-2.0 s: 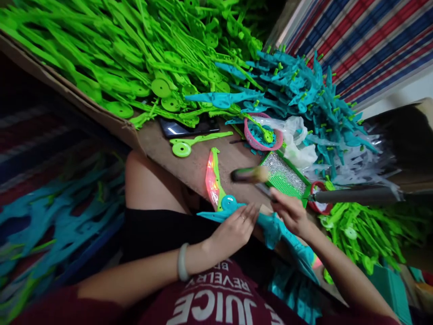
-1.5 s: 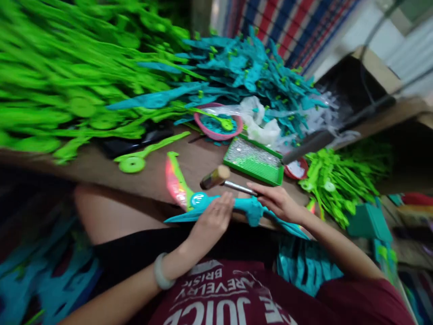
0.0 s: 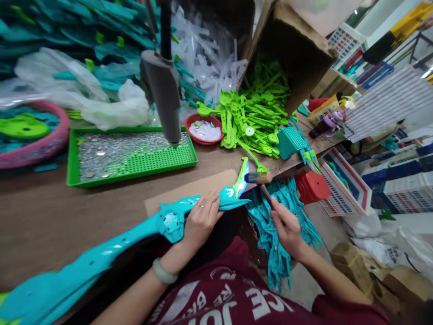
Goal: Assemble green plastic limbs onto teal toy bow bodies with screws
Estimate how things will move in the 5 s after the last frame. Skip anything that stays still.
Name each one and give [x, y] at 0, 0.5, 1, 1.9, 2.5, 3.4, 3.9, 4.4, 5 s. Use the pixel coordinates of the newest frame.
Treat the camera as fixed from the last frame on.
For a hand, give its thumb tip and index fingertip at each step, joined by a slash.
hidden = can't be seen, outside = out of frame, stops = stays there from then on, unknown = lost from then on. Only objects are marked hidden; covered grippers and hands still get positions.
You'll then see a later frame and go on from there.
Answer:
small mallet with black grip: [266, 194] [117, 195] [104, 204] stops
assembled teal and green toy bow: [170, 222] [171, 223] [165, 219] [170, 215] [165, 220] [173, 212] [120, 222] [85, 247] [173, 235]
left hand: [224, 209]/[224, 197] [216, 205]/[222, 195] [189, 209]/[184, 205] [199, 207]/[181, 200] [197, 209]/[183, 206] [152, 237]/[171, 210] [72, 258]/[112, 250] [92, 263]/[95, 274] [213, 246]/[204, 229]
right hand: [270, 215]/[262, 199] [140, 186]/[116, 189] [200, 132]/[201, 131] [227, 193]/[223, 197] [207, 204]/[210, 205] [235, 198]/[229, 190] [266, 187]/[249, 189] [249, 217]/[240, 192] [243, 218]/[234, 204]

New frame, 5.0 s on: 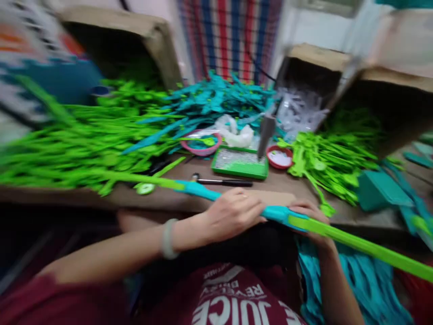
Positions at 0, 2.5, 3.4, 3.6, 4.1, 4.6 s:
teal bow body half: hidden hidden [269, 208] [256, 200] [233, 199] [201, 200]
right hand: [290, 226]/[286, 210] outside [281, 210]/[274, 196] [240, 182]/[235, 176] [179, 183]/[178, 183] [174, 188]/[179, 199]

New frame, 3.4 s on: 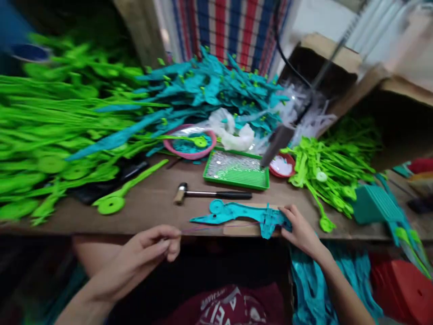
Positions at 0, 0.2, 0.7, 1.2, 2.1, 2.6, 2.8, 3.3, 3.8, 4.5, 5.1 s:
teal bow body half: [267, 218] [257, 214] [230, 211] [192, 215] [254, 222] [255, 203] [254, 202] [257, 210] stops
green plastic bow limb: hidden hidden hidden hidden hidden outside outside [39, 93] [193, 174] [216, 200] [223, 197]
left hand: [171, 241]/[179, 239] [193, 229]/[204, 223] [196, 231]/[198, 232] [153, 205]/[156, 216] [20, 150]/[5, 145] outside outside outside [219, 180]/[219, 183] [224, 217]/[226, 207] [224, 213]/[228, 202]
right hand: [286, 230]/[277, 212] [243, 200]/[236, 192] [164, 196]/[163, 195] [159, 214]/[164, 223] [226, 229]/[218, 229] [219, 204]/[213, 206] [218, 202]/[214, 205] [237, 187]/[232, 191] [234, 198]/[231, 202] [220, 205]/[225, 210] [219, 204]/[225, 210]

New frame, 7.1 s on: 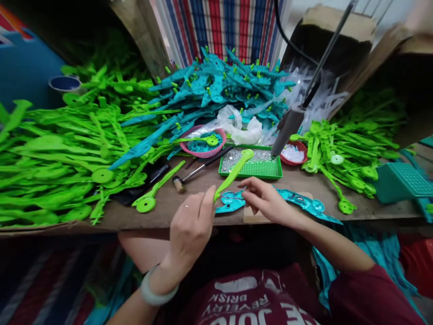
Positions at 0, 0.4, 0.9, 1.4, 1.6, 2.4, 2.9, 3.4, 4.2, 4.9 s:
teal bow body half: [274, 198] [274, 198] [274, 198] [274, 198] [274, 198] [274, 198] [274, 198] [274, 198] [267, 200] [286, 208]
green plastic bow limb: [225, 183] [222, 177] [238, 183] [243, 180] [243, 180] [245, 189] [247, 194] [247, 201] [181, 176] [202, 185]
left hand: [217, 201]/[217, 191] [222, 195]/[228, 194] [239, 194]/[243, 185] [247, 183]/[250, 184] [245, 186]/[252, 178] [243, 199]/[247, 190] [246, 204]/[254, 196] [245, 211]/[254, 213] [197, 179]/[194, 179] [207, 179]/[203, 184]
right hand: [239, 197]/[235, 192] [240, 192]/[238, 192] [251, 168]/[247, 179] [250, 173]/[252, 180] [248, 178]/[252, 182] [250, 190]/[248, 194] [251, 196]/[250, 197] [248, 200]/[251, 189] [234, 191]/[229, 186] [279, 220]/[282, 186]

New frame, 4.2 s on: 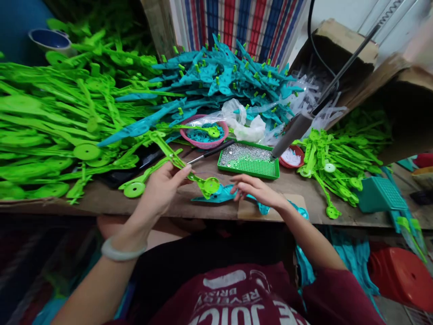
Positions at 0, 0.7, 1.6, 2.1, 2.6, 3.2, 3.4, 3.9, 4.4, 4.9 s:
teal bow body half: [260, 200] [276, 208] [275, 208] [276, 206] [276, 206] [279, 206] stops
green plastic bow limb: [181, 164] [194, 181] [207, 193] [207, 191] [205, 191] [209, 189] stops
left hand: [198, 169]/[194, 170] [207, 171]/[201, 175] [218, 188]/[212, 195] [216, 186]/[211, 191] [215, 186]/[209, 191] [217, 201]/[222, 188] [216, 200]/[221, 191] [212, 202]/[220, 198] [217, 197]/[218, 201] [218, 198]/[216, 202]
right hand: [234, 186]/[228, 181] [271, 220]/[278, 187] [238, 198]/[234, 200] [237, 191]/[234, 193] [236, 191]/[232, 193] [226, 202]/[228, 203] [222, 203]/[224, 207] [223, 201]/[222, 206] [230, 202]/[228, 208] [229, 200]/[227, 205]

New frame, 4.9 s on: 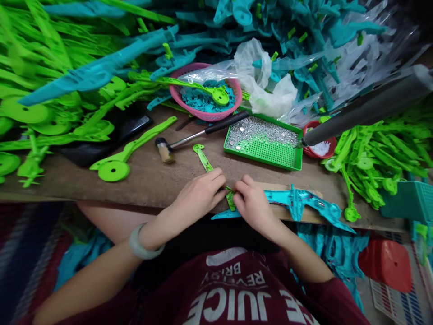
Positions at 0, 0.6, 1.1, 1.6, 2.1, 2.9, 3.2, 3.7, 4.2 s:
green plastic bow limb: [212, 172] [214, 174] [217, 175] [226, 172] [226, 173] [225, 171] [226, 171] [227, 168] [227, 168]
left hand: [223, 189]/[220, 194] [228, 197]/[234, 193] [241, 198]/[237, 189] [242, 197]/[246, 195] [247, 204]/[247, 202] [248, 202]/[252, 202] [251, 202]/[259, 199] [255, 198]/[263, 196] [263, 201]/[271, 196]
right hand: [236, 192]/[233, 199] [247, 198]/[241, 199] [252, 197]/[244, 198] [256, 201]/[249, 202] [265, 196]/[257, 199] [265, 195]/[258, 198] [272, 197]/[264, 199] [279, 197]/[271, 197] [282, 200]/[273, 197]

